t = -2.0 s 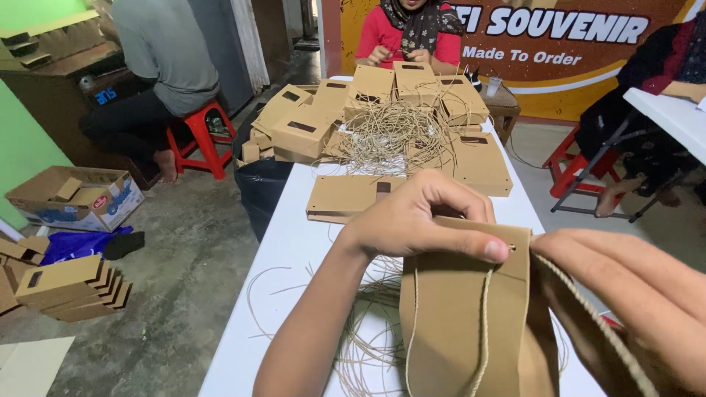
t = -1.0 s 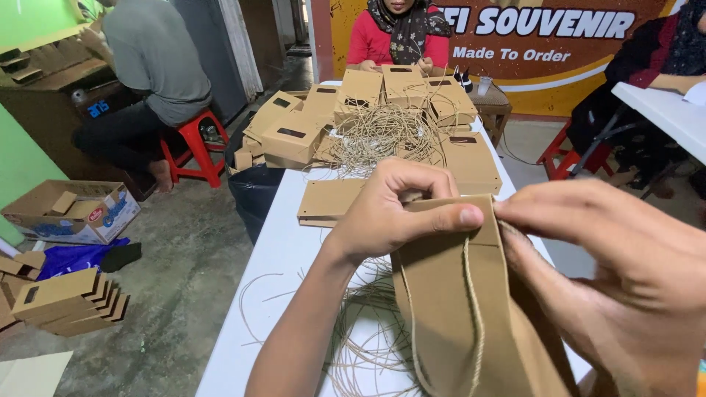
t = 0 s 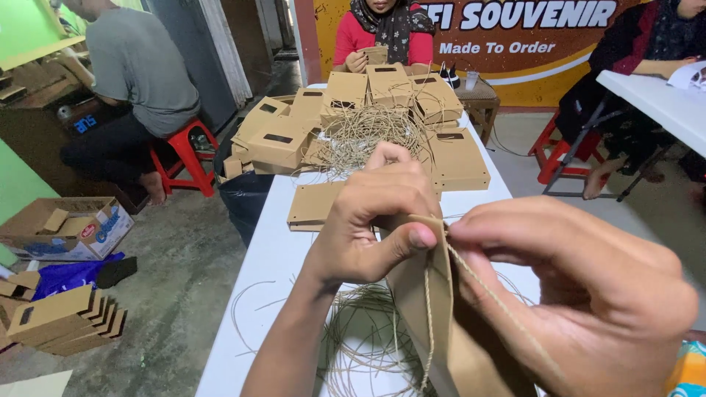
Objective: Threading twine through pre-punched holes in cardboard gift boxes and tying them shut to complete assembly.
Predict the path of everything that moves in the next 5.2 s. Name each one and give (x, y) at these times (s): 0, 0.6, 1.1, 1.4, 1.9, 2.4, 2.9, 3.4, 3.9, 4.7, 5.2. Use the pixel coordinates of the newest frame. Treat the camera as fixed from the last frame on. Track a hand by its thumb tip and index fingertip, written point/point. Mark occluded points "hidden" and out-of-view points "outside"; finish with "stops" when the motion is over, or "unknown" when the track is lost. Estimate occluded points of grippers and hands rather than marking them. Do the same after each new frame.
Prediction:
brown cardboard gift box: (452, 320) (460, 321) (450, 322) (459, 317) (432, 317) (432, 289) (398, 292) (401, 303) (478, 331) (428, 347) (462, 342)
strand of twine: (485, 287) (502, 299) (518, 294) (521, 293) (484, 235) (513, 187) (445, 170) (472, 176) (507, 219) (482, 227) (483, 232)
left hand: (435, 234)/(429, 243) (451, 238)/(441, 246) (461, 241)/(448, 249) (456, 234)/(448, 242) (440, 213)/(427, 235) (416, 173)/(411, 188) (383, 148)/(382, 175) (424, 167)/(410, 195) (464, 226)/(466, 179) (459, 215)/(462, 195) (466, 218)/(472, 210)
right hand: (443, 245)/(457, 231) (473, 252)/(463, 233) (478, 252)/(485, 240) (508, 244)/(478, 237) (555, 240)/(543, 245) (633, 182)/(622, 162) (511, 306)/(462, 298) (449, 327)/(456, 319) (512, 191)/(517, 215) (491, 213)/(489, 239) (482, 226)/(482, 240)

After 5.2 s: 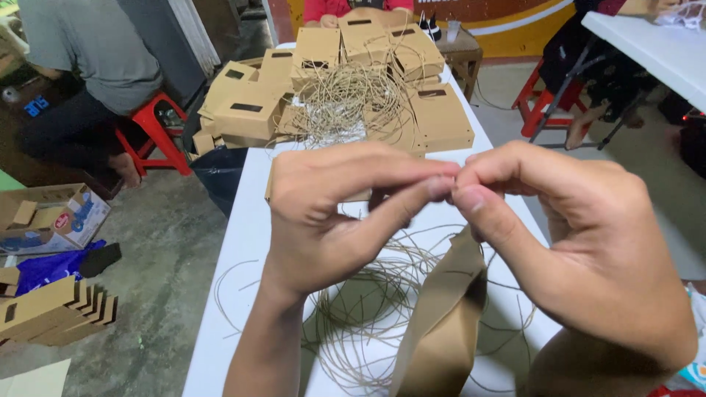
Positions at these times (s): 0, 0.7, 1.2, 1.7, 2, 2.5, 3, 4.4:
brown cardboard gift box: (443, 320) (437, 269) (448, 277) (438, 269) (443, 297) (450, 287) (481, 297) (424, 304)
strand of twine: (463, 198) (430, 164) (458, 156) (425, 184) (431, 199) (452, 189) (478, 193) (431, 178)
left hand: (443, 185)/(450, 174) (419, 145)/(421, 135) (415, 151)/(414, 153) (403, 166)/(388, 126) (434, 219)/(402, 154) (450, 219)/(407, 82) (492, 312)/(365, 88) (425, 161)/(434, 118)
right hand: (463, 191)/(463, 206) (438, 171)/(428, 176) (424, 158)/(430, 133) (438, 176)/(444, 174) (454, 200)/(449, 198) (463, 184)/(468, 181) (474, 187)/(479, 191) (441, 166)/(447, 159)

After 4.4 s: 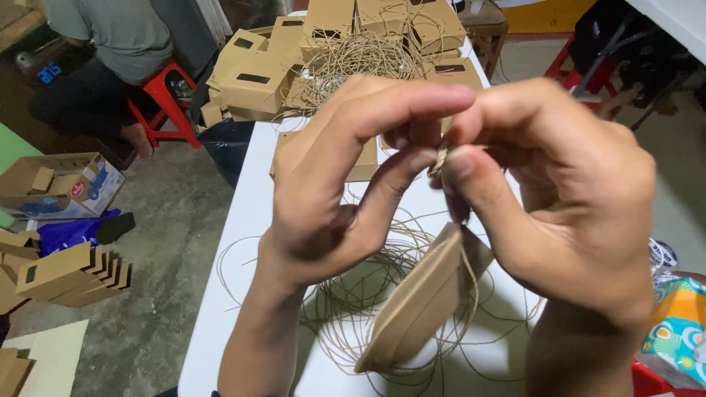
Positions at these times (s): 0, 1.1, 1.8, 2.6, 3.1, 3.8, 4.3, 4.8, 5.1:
brown cardboard gift box: (425, 300) (504, 298) (469, 255) (465, 275) (457, 267) (486, 297) (497, 321) (461, 302) (477, 341)
strand of twine: (441, 163) (454, 153) (463, 171) (512, 135) (523, 133) (549, 159) (584, 169) (525, 145) (499, 198)
left hand: (435, 143)/(448, 93) (403, 148)/(434, 118) (449, 180)/(429, 218) (501, 173)/(510, 184) (520, 179)/(545, 149) (544, 208)/(519, 279) (563, 215)/(585, 302) (491, 214)/(482, 245) (530, 285)/(533, 299)
right hand: (454, 150)/(462, 142) (482, 149)/(475, 158) (473, 158)/(461, 163) (509, 55)/(491, 74) (590, 18)/(558, 38) (664, 9)/(652, 24) (655, 39)/(678, 53) (666, 17)/(670, 22) (490, 60)/(478, 57)

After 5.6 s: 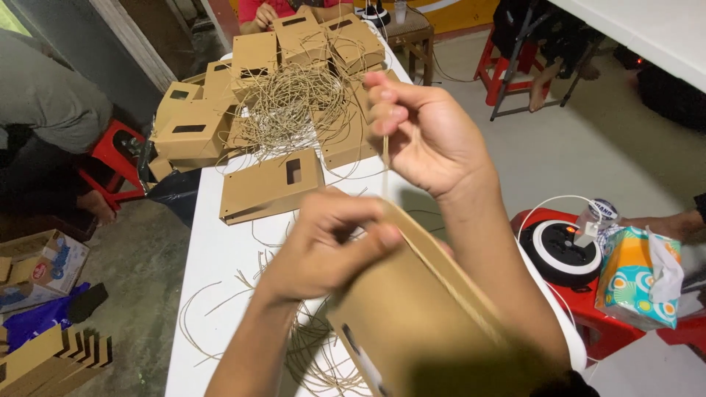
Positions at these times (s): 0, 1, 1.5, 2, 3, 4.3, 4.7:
brown cardboard gift box: (414, 314) (287, 185) (290, 175) (307, 176) (312, 191) hidden outside
strand of twine: (386, 154) (278, 100) (281, 95) (295, 99) (301, 111) hidden hidden
left hand: (402, 235)/(391, 259) (222, 109)/(245, 142) (221, 116)/(252, 134) (248, 120)/(272, 134) (258, 111)/(286, 123) unknown
right hand: (381, 88)/(376, 78) (329, 82)/(324, 72) (342, 68)/(340, 56) (331, 84)/(338, 71) (326, 104)/(349, 109) (478, 205)/(477, 198) outside

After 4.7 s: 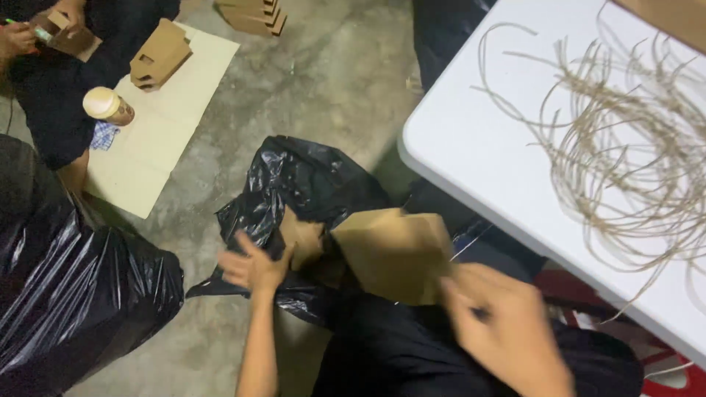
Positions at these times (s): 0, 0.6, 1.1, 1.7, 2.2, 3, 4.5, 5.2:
brown cardboard gift box: (395, 254) (315, 224) (338, 215) hidden hidden hidden hidden hidden
black plastic trash bag: (292, 215) (322, 202) (304, 200) (394, 213) (394, 213) hidden hidden hidden
left hand: (299, 240)/(244, 229) (217, 211)/(232, 221) (132, 161)/(156, 152) (335, 195)/(312, 152) outside/(489, 31) outside unknown
right hand: (458, 290)/(454, 301) (336, 238)/(334, 226) (383, 192)/(377, 148) (469, 217)/(467, 202) outside/(561, 16) outside unknown

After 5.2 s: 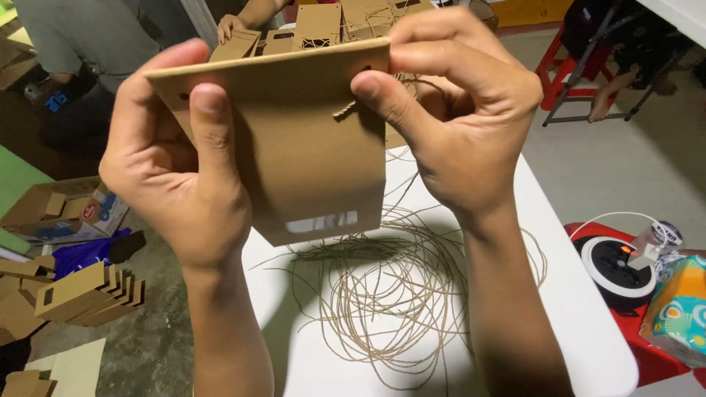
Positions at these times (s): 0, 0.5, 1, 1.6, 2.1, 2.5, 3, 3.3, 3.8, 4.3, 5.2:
brown cardboard gift box: (298, 143) (326, 153) (340, 145) (337, 139) (336, 132) (342, 143) (344, 172) (362, 209) (284, 269) (300, 273) (296, 258)
strand of twine: (349, 110) (364, 105) (371, 73) (416, 60) (393, 62) (406, 103) (421, 149) (445, 200) (292, 282) (243, 323) (320, 337)
left hand: (206, 88)/(200, 65) (250, 94)/(257, 83) (294, 93)/(284, 71) (285, 93)/(280, 76) (300, 102)/(293, 88) (308, 112)/(304, 93) (316, 156)/(312, 139) (337, 178)/(328, 161) (312, 170)/(327, 148) (308, 223)/(340, 164) (276, 226)/(299, 193)
right hand: (360, 73)/(386, 78) (369, 81)/(381, 110) (395, 55)/(398, 96) (405, 49)/(411, 92) (404, 46)/(415, 105) (400, 50)/(420, 91) (427, 80)/(422, 112) (486, 25)/(472, 47) (338, 148)/(319, 154) (362, 137)/(342, 152) (321, 209)/(356, 251)

